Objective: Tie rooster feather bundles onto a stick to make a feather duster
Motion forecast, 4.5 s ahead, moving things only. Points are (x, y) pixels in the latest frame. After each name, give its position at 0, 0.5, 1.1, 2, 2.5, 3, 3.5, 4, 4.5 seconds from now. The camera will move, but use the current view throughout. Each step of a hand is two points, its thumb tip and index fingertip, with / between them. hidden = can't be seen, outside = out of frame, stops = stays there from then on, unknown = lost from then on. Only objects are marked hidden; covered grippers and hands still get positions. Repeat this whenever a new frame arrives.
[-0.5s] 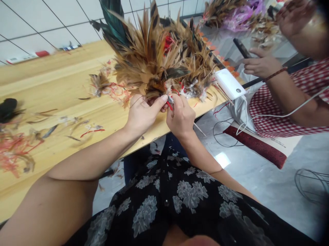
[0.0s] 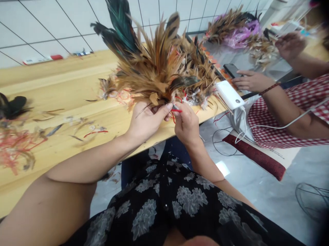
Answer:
feather duster on a stick: (148, 68) (168, 61) (185, 52) (149, 120) (121, 118) (192, 72) (268, 23) (170, 33) (208, 24)
red binding string: (174, 113) (177, 117) (180, 109) (163, 105) (99, 120) (174, 87) (190, 109) (196, 121) (170, 96)
left hand: (176, 102)/(168, 113) (175, 107)/(169, 99) (183, 118)/(179, 115) (156, 94)/(151, 96) unknown
right hand: (176, 113)/(169, 105) (181, 103)/(178, 111) (189, 91)/(184, 100) (182, 113)/(181, 120) (174, 110)/(172, 118) unknown

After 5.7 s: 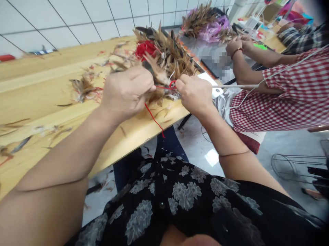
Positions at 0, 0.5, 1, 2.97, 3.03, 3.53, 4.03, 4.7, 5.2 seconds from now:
feather duster on a stick: (152, 75) (122, 108) (153, 33) (120, 26) (123, 31) (129, 47) (142, 63) (143, 57) (142, 54)
red binding string: (152, 106) (128, 120) (149, 103) (147, 114) (147, 114) (150, 117) (150, 118) (151, 115) (152, 116)
right hand: (179, 85)/(176, 92) (172, 100)/(171, 107) (183, 74)/(176, 82) (162, 97)/(151, 86) (158, 98)/(147, 87) (147, 100)/(144, 89) (148, 102)/(149, 108) (150, 100)/(153, 100) (148, 97)/(151, 97)

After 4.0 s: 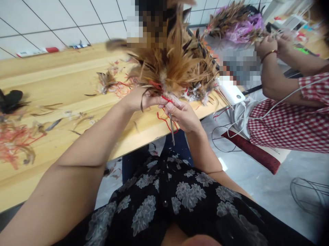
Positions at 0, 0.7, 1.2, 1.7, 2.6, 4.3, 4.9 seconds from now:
feather duster on a stick: (164, 61) (166, 56) (165, 53) (180, 55) (181, 52) (184, 58) (171, 52)
red binding string: (163, 118) (164, 115) (165, 116) (166, 118) (167, 117) (171, 114) (168, 116)
right hand: (164, 102)/(163, 107) (166, 100)/(169, 100) (165, 96)/(166, 97) (171, 91)/(170, 89) (168, 96)/(171, 97) (178, 91)/(177, 94) (172, 91)/(171, 93)

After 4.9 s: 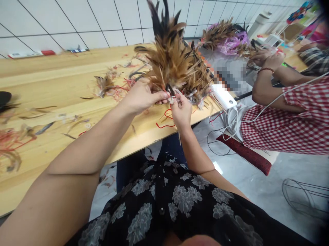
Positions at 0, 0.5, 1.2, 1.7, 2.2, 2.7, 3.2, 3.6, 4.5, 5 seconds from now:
feather duster on a stick: (170, 60) (161, 61) (159, 63) (165, 59) (175, 60) (189, 50) (146, 78) (142, 119) (195, 55) (148, 116)
small brown feather bundle: (160, 82) (159, 81) (156, 81) (163, 76) hidden hidden hidden hidden hidden hidden
red binding string: (166, 120) (165, 120) (164, 120) (163, 122) (166, 120) (165, 118) (156, 121) (165, 109) (186, 100) (163, 101)
right hand: (170, 96)/(169, 98) (165, 97)/(166, 95) (164, 100)/(163, 98) (168, 98)/(166, 106) (171, 94)/(170, 103) (184, 89)/(180, 98) (178, 103)/(174, 105) (174, 113)/(170, 118) (194, 85)/(190, 89) (177, 109)/(174, 114)

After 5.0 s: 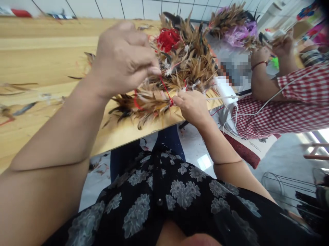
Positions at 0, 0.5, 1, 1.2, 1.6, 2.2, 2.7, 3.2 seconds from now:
feather duster on a stick: (147, 104) (170, 33) (177, 36) (176, 33) (195, 23) (158, 40) (139, 111) (198, 16)
red binding string: (166, 89) (186, 86) (165, 102) (162, 102) (160, 101) (184, 70) (153, 97) (152, 109)
left hand: (165, 69)/(154, 73) (170, 92)/(163, 97) (163, 55)/(164, 85) (158, 52)/(156, 80) (160, 53)/(155, 80) (189, 93)/(172, 104) (156, 39)/(145, 62) (172, 79)/(161, 92)
right hand: (178, 99)/(175, 105) (186, 78)/(179, 88) (178, 68)/(172, 82) (182, 63)/(174, 79) (199, 58)/(189, 76) (184, 67)/(183, 77) (167, 103)/(174, 111) (206, 57)/(196, 72)

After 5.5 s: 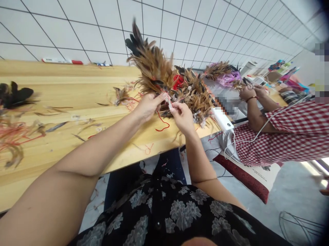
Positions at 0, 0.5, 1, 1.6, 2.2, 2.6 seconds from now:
feather duster on a stick: (153, 70) (172, 78) (178, 85) (177, 85) (182, 87) (228, 90)
red binding string: (162, 123) (164, 123) (165, 125) (177, 112) (179, 113) (189, 132)
left hand: (171, 91)/(165, 99) (180, 105)/(174, 114) (182, 111)/(177, 115) (183, 114)/(172, 119) unknown
right hand: (169, 108)/(169, 105) (172, 105)/(172, 113) (177, 110)/(177, 112) (177, 113)/(177, 116) (181, 112)/(181, 115) (215, 119)/(210, 122)

